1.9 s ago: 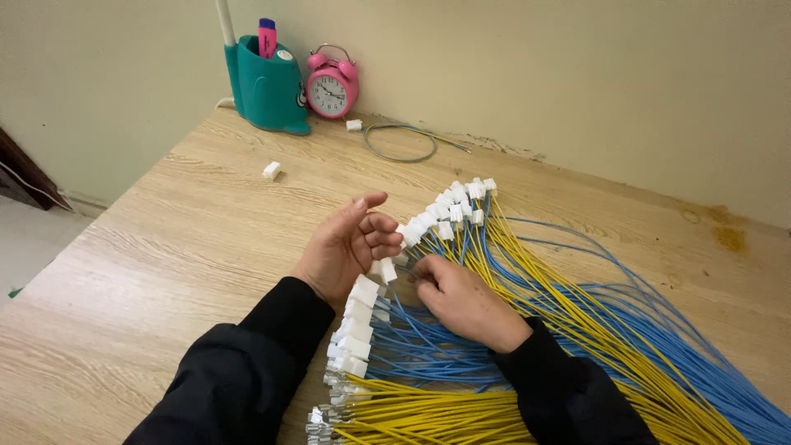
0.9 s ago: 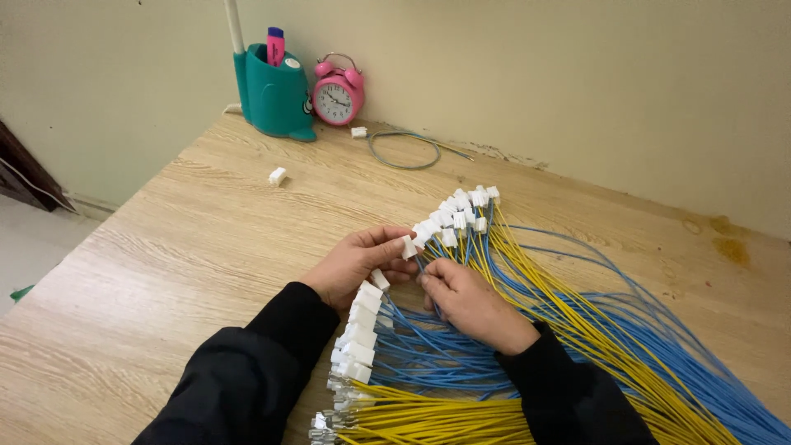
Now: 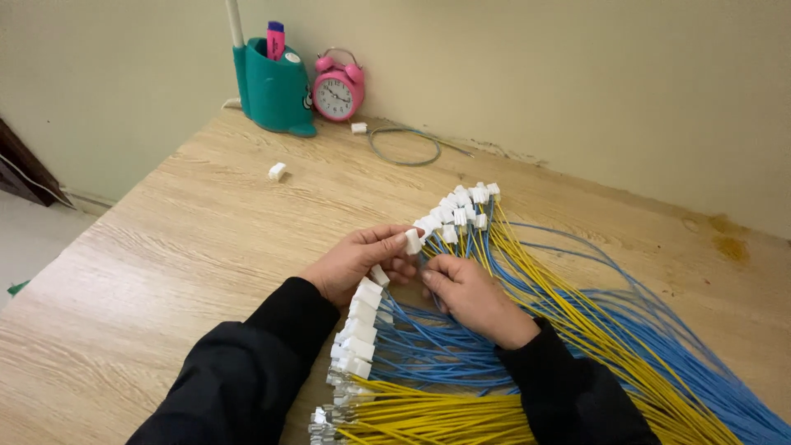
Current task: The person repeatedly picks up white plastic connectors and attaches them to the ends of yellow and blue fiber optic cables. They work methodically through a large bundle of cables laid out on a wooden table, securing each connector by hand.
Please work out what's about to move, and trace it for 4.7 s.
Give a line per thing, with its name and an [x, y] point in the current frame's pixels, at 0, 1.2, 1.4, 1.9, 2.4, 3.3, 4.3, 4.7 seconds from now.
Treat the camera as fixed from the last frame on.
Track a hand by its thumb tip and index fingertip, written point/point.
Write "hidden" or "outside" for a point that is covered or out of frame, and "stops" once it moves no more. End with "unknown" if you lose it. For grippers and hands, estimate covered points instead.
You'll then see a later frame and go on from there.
yellow cable with metal terminal: hidden hidden hidden [395, 327] [392, 354] [428, 253] [427, 259] [425, 259]
right hand: [424, 273]/[421, 285] [405, 402]/[412, 393] [406, 391]/[415, 389] [404, 335]/[404, 340] [408, 394]/[411, 381] [434, 256]/[428, 259] [433, 265]/[433, 273] [430, 264]/[428, 271]

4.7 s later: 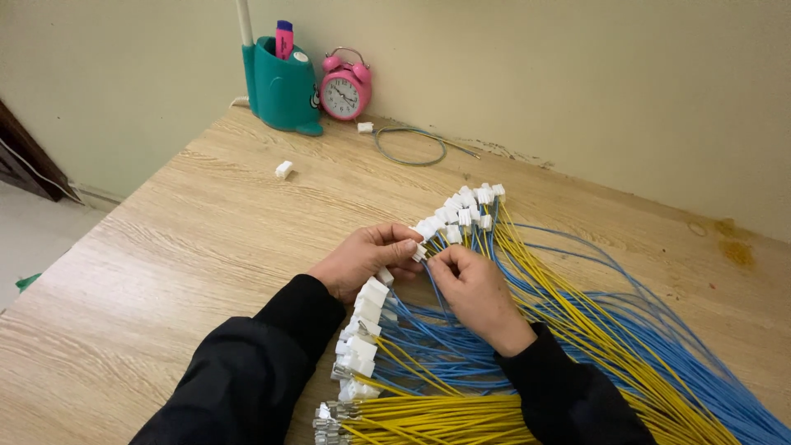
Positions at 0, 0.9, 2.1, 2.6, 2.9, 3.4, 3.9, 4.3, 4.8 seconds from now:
yellow cable with metal terminal: [429, 258] [430, 263] [445, 256] [448, 261] hidden hidden hidden hidden hidden
white connector with blue cable: hidden hidden hidden hidden [393, 289] [386, 286] [388, 290] [399, 267] [412, 253]
white connector with blue cable: hidden hidden hidden hidden hidden [386, 304] [387, 304] [394, 282] [404, 273]
left hand: [416, 245]/[420, 241] [418, 249]/[422, 245] [421, 243]/[421, 231] [420, 261]/[422, 238] [383, 281]/[410, 250] [369, 308]/[418, 253] [370, 306]/[414, 247] [379, 311]/[418, 244] [407, 275]/[409, 245]
right hand: [434, 263]/[431, 271] [433, 265]/[430, 267] [418, 290]/[416, 285] [420, 313]/[429, 311] [424, 297]/[434, 298] [421, 305]/[431, 304] [422, 310]/[436, 305] [425, 296]/[440, 297] [435, 290]/[441, 289]

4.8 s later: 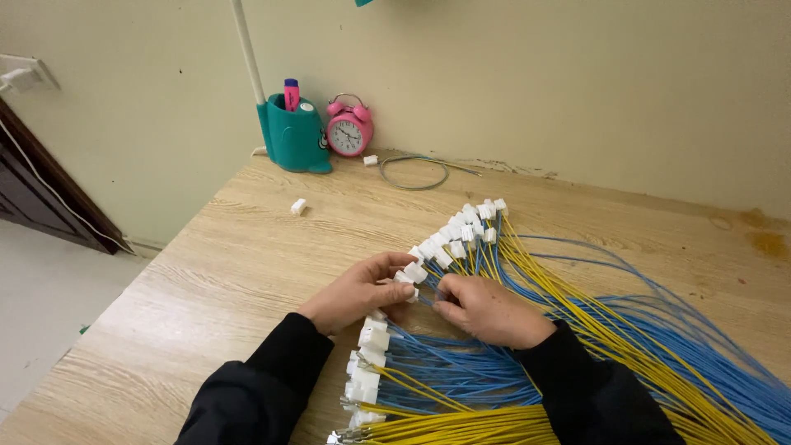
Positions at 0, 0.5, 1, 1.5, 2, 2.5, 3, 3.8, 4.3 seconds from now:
yellow cable with metal terminal: hidden hidden hidden hidden hidden [405, 410] [414, 410] [431, 281] [435, 278]
left hand: [412, 293]/[414, 265] [414, 279]/[418, 272] [418, 274]/[421, 270] [415, 275]/[421, 268] stops
right hand: [438, 306]/[445, 304] [434, 299]/[437, 296] [427, 306]/[430, 301] [419, 394]/[429, 385] [415, 398]/[420, 387] [427, 425]/[434, 409] [438, 405]/[442, 412] [442, 286]/[441, 291] [448, 281]/[447, 283]

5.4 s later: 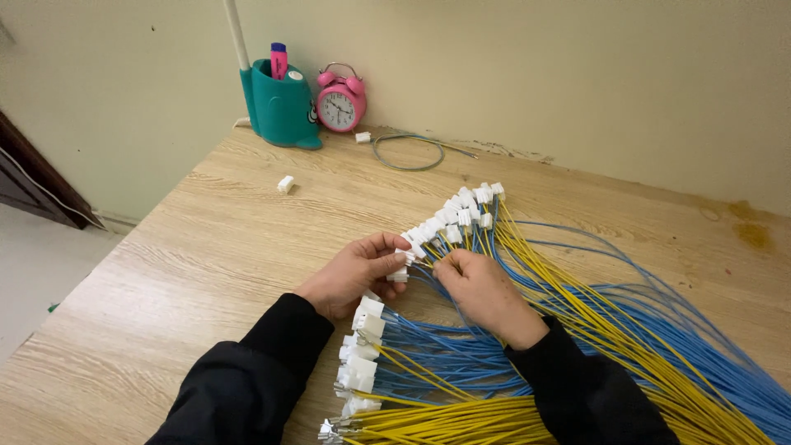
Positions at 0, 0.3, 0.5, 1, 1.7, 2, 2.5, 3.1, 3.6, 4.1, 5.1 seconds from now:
white connector with blue cable: [405, 257] [408, 259] [407, 262] [409, 263] [413, 252] [412, 250] [430, 243] [436, 233] stops
white connector with blue cable: [398, 274] [401, 275] [400, 279] [402, 281] [400, 272] [402, 272] [403, 262] stops
yellow cable with metal terminal: [426, 265] [423, 267] [420, 268] [421, 270] [433, 268] [428, 262] [441, 253] [445, 249] [428, 265] [430, 268] [436, 263]
right hand: [437, 266]/[440, 277] [430, 269]/[432, 276] [430, 269]/[431, 277] [429, 268]/[431, 277] [450, 241]/[440, 248] [416, 279]/[410, 289] [443, 257]/[435, 265] [451, 256]/[451, 254] [437, 268]/[432, 272] [438, 271]/[436, 279] [447, 267]/[442, 269]

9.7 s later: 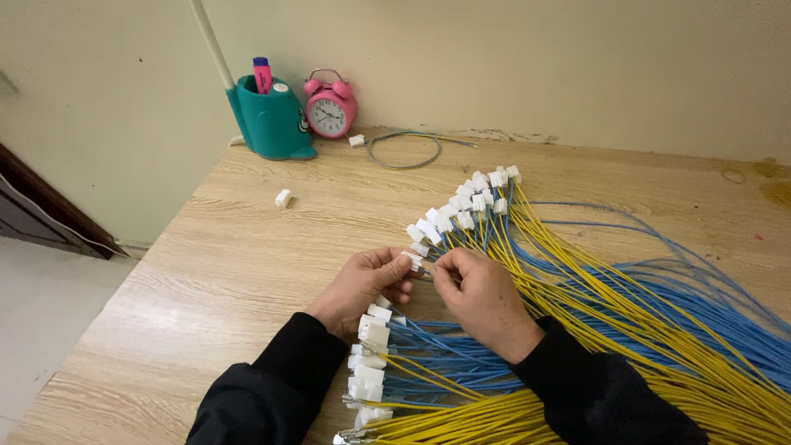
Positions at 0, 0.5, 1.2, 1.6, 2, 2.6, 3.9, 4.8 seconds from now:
white connector with blue cable: [413, 260] [412, 260] [412, 259] [412, 260] [414, 261] [441, 230] [432, 235] [432, 235]
yellow cable with metal terminal: [430, 267] [430, 266] [430, 266] [428, 267] [428, 268] [454, 242] hidden hidden
left hand: [411, 258]/[417, 262] [411, 257]/[418, 261] [412, 260]/[419, 262] [411, 260]/[418, 261] [411, 261]/[419, 262] [407, 254]/[415, 245] stops
right hand: [437, 269]/[439, 276] [436, 269]/[437, 276] [436, 267]/[437, 273] [435, 268]/[437, 271] [434, 269]/[436, 273] [462, 242]/[460, 243] [418, 371]/[419, 368] [457, 419]/[468, 416]

